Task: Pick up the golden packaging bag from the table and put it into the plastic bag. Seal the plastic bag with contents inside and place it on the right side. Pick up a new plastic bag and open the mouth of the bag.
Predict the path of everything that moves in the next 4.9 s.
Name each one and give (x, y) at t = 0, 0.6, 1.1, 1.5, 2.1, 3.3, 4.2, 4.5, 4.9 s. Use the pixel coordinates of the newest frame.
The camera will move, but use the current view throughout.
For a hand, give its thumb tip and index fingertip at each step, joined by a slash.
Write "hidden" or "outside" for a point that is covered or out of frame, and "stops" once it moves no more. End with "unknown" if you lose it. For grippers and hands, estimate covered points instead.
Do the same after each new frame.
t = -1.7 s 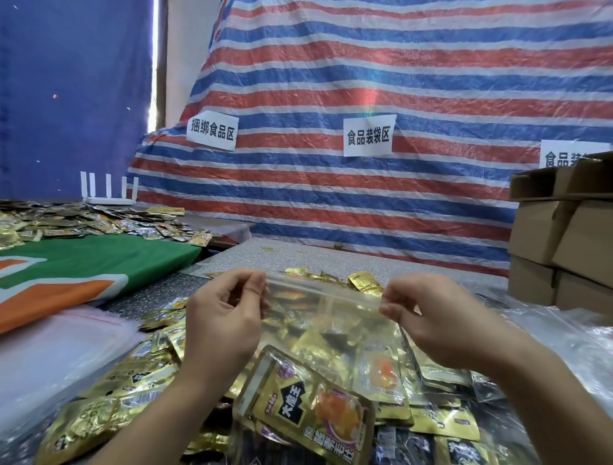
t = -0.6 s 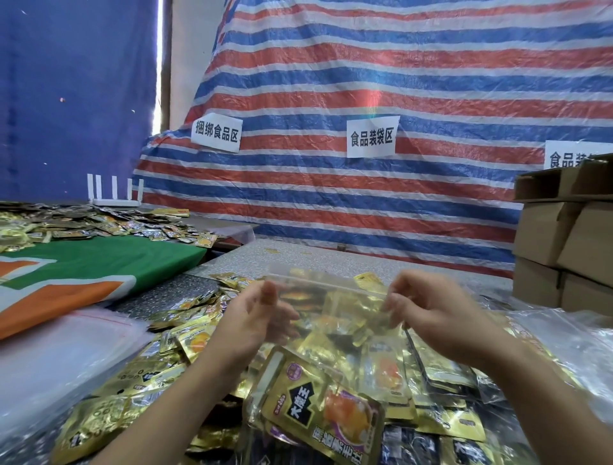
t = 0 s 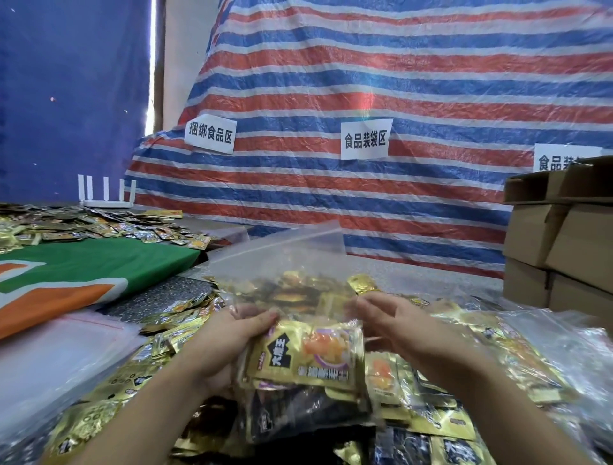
clear zip bag with gold and black packets: (297, 345) (388, 255) (462, 302) (453, 304) (464, 311) stops
clear zip bag with red seal line: hidden hidden hidden hidden hidden (16, 383) (232, 314) (313, 339) (328, 354)
left hand: (281, 325)/(284, 325) (268, 289)/(274, 302) (273, 300)/(281, 311) (280, 307)/(287, 323) (272, 310)/(283, 323) (132, 324)/(99, 337) (271, 271)/(272, 260) (325, 321)/(333, 290) (340, 345)/(337, 293)
right hand: (346, 301)/(337, 312) (408, 255)/(400, 277) (468, 312)/(513, 294) (436, 308)/(452, 314) (349, 273)/(352, 301) (323, 283)/(326, 316) (330, 286)/(323, 314) (338, 276)/(325, 322) (326, 307)/(320, 325)

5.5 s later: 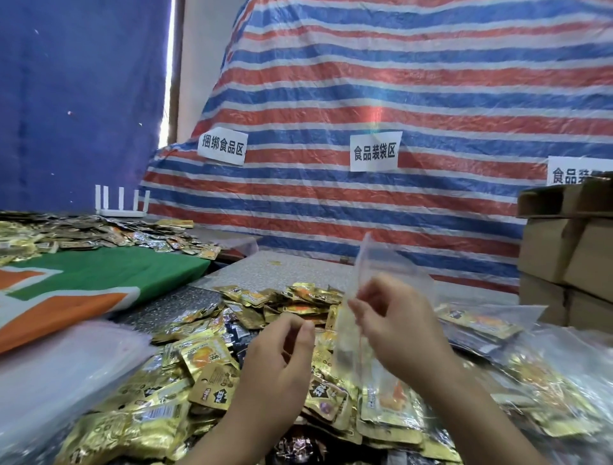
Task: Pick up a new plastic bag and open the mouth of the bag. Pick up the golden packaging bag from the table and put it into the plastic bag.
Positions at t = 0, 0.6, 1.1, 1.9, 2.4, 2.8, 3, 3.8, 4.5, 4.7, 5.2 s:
clear zip bag with red seal line: (378, 312) (364, 335) (357, 351) (355, 360) (361, 370) (383, 398) (388, 405) (332, 407) (268, 440) (267, 441) (278, 437)
bunch of gold snack packets with orange picture: (324, 398) (324, 398) (324, 398) (324, 398) (324, 398) (324, 398) (324, 398) (324, 398) (324, 398) (267, 399) (267, 415)
left hand: (312, 321)/(316, 346) (335, 344)/(327, 353) (343, 375)/(314, 384) (310, 337)/(315, 363) (302, 331)/(309, 362) (330, 347)/(332, 313) outside/(367, 384) (293, 304)/(264, 351) (287, 320)/(258, 354) (292, 327)/(259, 361) (296, 332)/(258, 361)
right hand: (347, 299)/(350, 309) (318, 334)/(316, 346) (313, 353)/(312, 365) (329, 332)/(337, 347) (356, 311)/(345, 282) (365, 310)/(372, 329) (368, 311)/(372, 330) (385, 289)/(405, 323) (298, 375)/(316, 380) (297, 382)/(314, 375) (289, 410)/(314, 395)

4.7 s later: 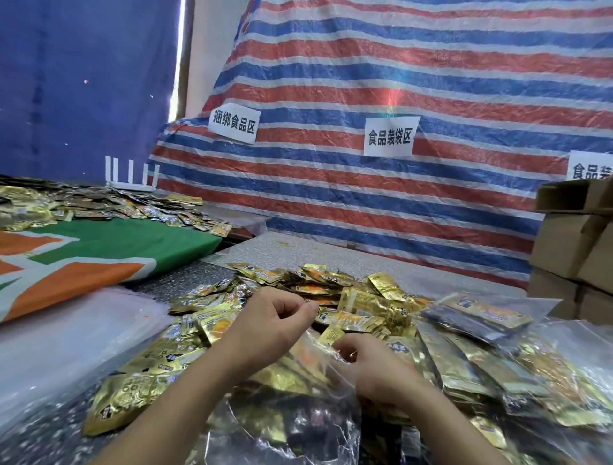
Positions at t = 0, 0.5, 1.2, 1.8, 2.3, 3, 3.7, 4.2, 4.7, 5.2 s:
clear zip bag with red seal line: (292, 407) (303, 405) (334, 391) (326, 391) (332, 398) (340, 395) (338, 375) (357, 363) (349, 372) (343, 376)
bunch of gold snack packets with orange picture: (316, 364) (332, 376) (401, 256) (392, 307) (401, 345) (400, 370) (411, 395) (421, 430) (399, 429) (380, 432)
left hand: (316, 303)/(285, 333) (320, 308)/(284, 333) (316, 298)/(298, 325) (308, 278)/(297, 316) (314, 284)/(298, 324) (334, 292)/(326, 280) (328, 297)/(341, 319) (345, 309)/(359, 323) (315, 285)/(332, 307) (318, 292)/(326, 305)
right hand: (315, 356)/(329, 352) (310, 382)/(331, 369) (390, 262)/(381, 249) (358, 309)/(349, 293) (362, 337)/(352, 329) (352, 360)/(366, 365) (353, 309)/(373, 341) (386, 265)/(395, 291) (376, 277)/(377, 306) (403, 325)/(406, 332)

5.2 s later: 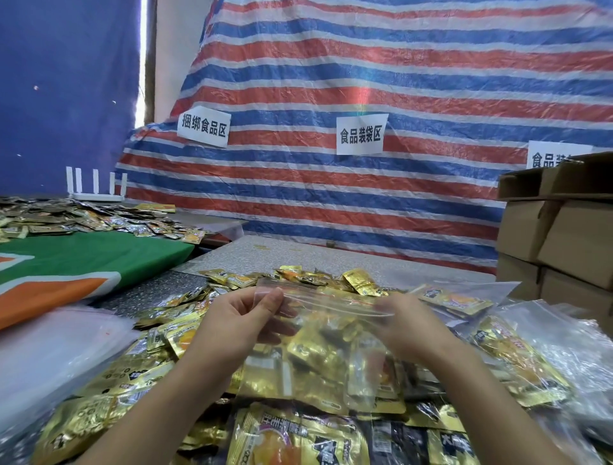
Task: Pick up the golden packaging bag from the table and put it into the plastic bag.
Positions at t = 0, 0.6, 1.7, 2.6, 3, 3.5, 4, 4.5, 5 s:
clear zip bag with red seal line: (308, 379) (308, 379) (293, 373) (314, 375) (313, 377) (312, 381) (307, 382) (311, 381) (318, 385)
bunch of gold snack packets with orange picture: (297, 441) (296, 441) (287, 433) (291, 432) (289, 432) (292, 435) stops
bunch of gold snack packets with barcode: hidden hidden (333, 311) (388, 243) (390, 249) (380, 259) (344, 317) (350, 335) (353, 341)
left hand: (279, 295)/(291, 308) (278, 293)/(291, 308) (271, 285)/(287, 308) (290, 300)/(298, 311) (291, 304)/(296, 313) (291, 304)/(296, 311) (290, 295)/(305, 317) (293, 295)/(315, 319) (296, 301)/(317, 327)
right hand: (372, 321)/(375, 327) (358, 346)/(357, 339) (328, 302)/(327, 311) (423, 234)/(405, 235) (423, 221)/(401, 218) (405, 224)/(392, 221) (334, 284)/(325, 275) (323, 297)/(321, 294) (325, 300)/(324, 300)

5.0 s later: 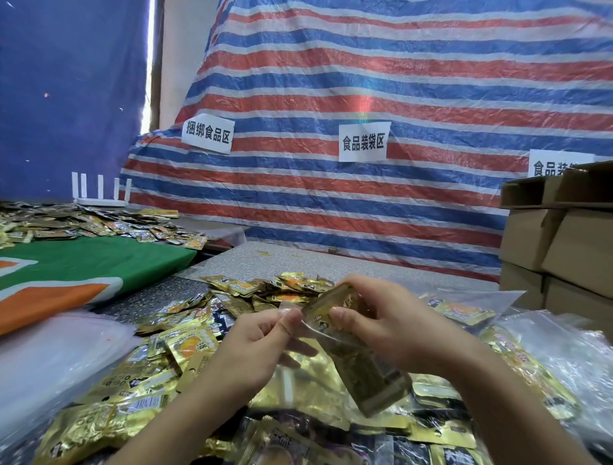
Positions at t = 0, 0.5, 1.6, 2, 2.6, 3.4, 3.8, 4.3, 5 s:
clear zip bag with red seal line: (321, 395) (327, 403) (319, 380) (325, 380) (320, 384) (317, 391) stops
bunch of gold snack packets with barcode: (356, 350) (356, 379) (323, 416) (323, 429) (316, 432) (317, 436) stops
left hand: (299, 309)/(320, 336) (307, 316)/(330, 341) (289, 294)/(305, 306) (280, 295)/(301, 303) (288, 299)/(304, 313) (301, 305)/(312, 320) (300, 315)/(310, 323) (299, 318)/(311, 329) (298, 311)/(308, 330)
right hand: (327, 308)/(327, 308) (315, 347)/(316, 334) (336, 313)/(339, 320) (338, 297)/(348, 309) (322, 305)/(333, 322) (300, 313)/(308, 323) (299, 314)/(312, 331) stops

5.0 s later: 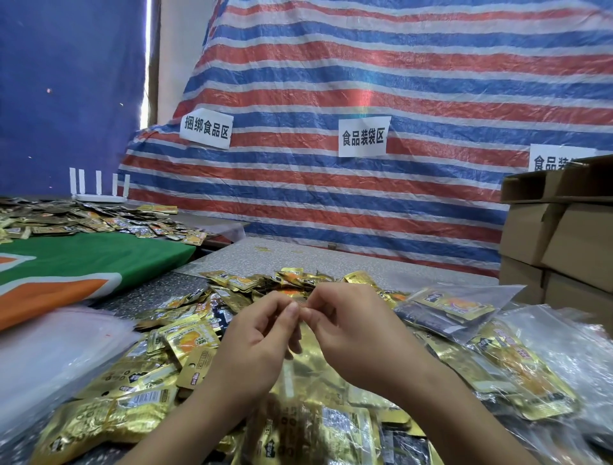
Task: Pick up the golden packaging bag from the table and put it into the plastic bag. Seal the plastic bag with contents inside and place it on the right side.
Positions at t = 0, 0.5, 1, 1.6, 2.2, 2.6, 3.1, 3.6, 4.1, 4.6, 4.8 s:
clear zip bag with red seal line: (314, 388) (315, 388) (309, 381) (305, 378) (308, 377) (312, 377) (312, 381) (303, 371) (338, 325) (455, 294) (445, 291)
bunch of gold snack packets with orange picture: hidden hidden hidden hidden hidden hidden hidden outside (323, 386) hidden hidden
bunch of gold snack packets with barcode: (315, 432) (316, 434) (307, 431) (296, 429) (302, 432) (304, 432) (303, 432) (295, 420) (323, 330) (432, 296) (426, 295)
left hand: (297, 305)/(308, 324) (298, 306)/(312, 319) (274, 286)/(286, 298) (255, 282)/(273, 284) (250, 277)/(270, 290) (255, 282)/(277, 292) (277, 293)/(290, 302) (258, 281)/(270, 285) (250, 274)/(254, 278) (269, 295)/(275, 303) (268, 299)/(274, 304)
right hand: (299, 308)/(308, 323) (303, 310)/(313, 323) (322, 305)/(335, 321) (354, 308)/(364, 323) (357, 297)/(368, 313) (370, 301)/(380, 318) (367, 308)/(377, 323) (323, 370)/(316, 363) (342, 320)/(348, 338) (448, 299)/(490, 294) (445, 292)/(495, 250)

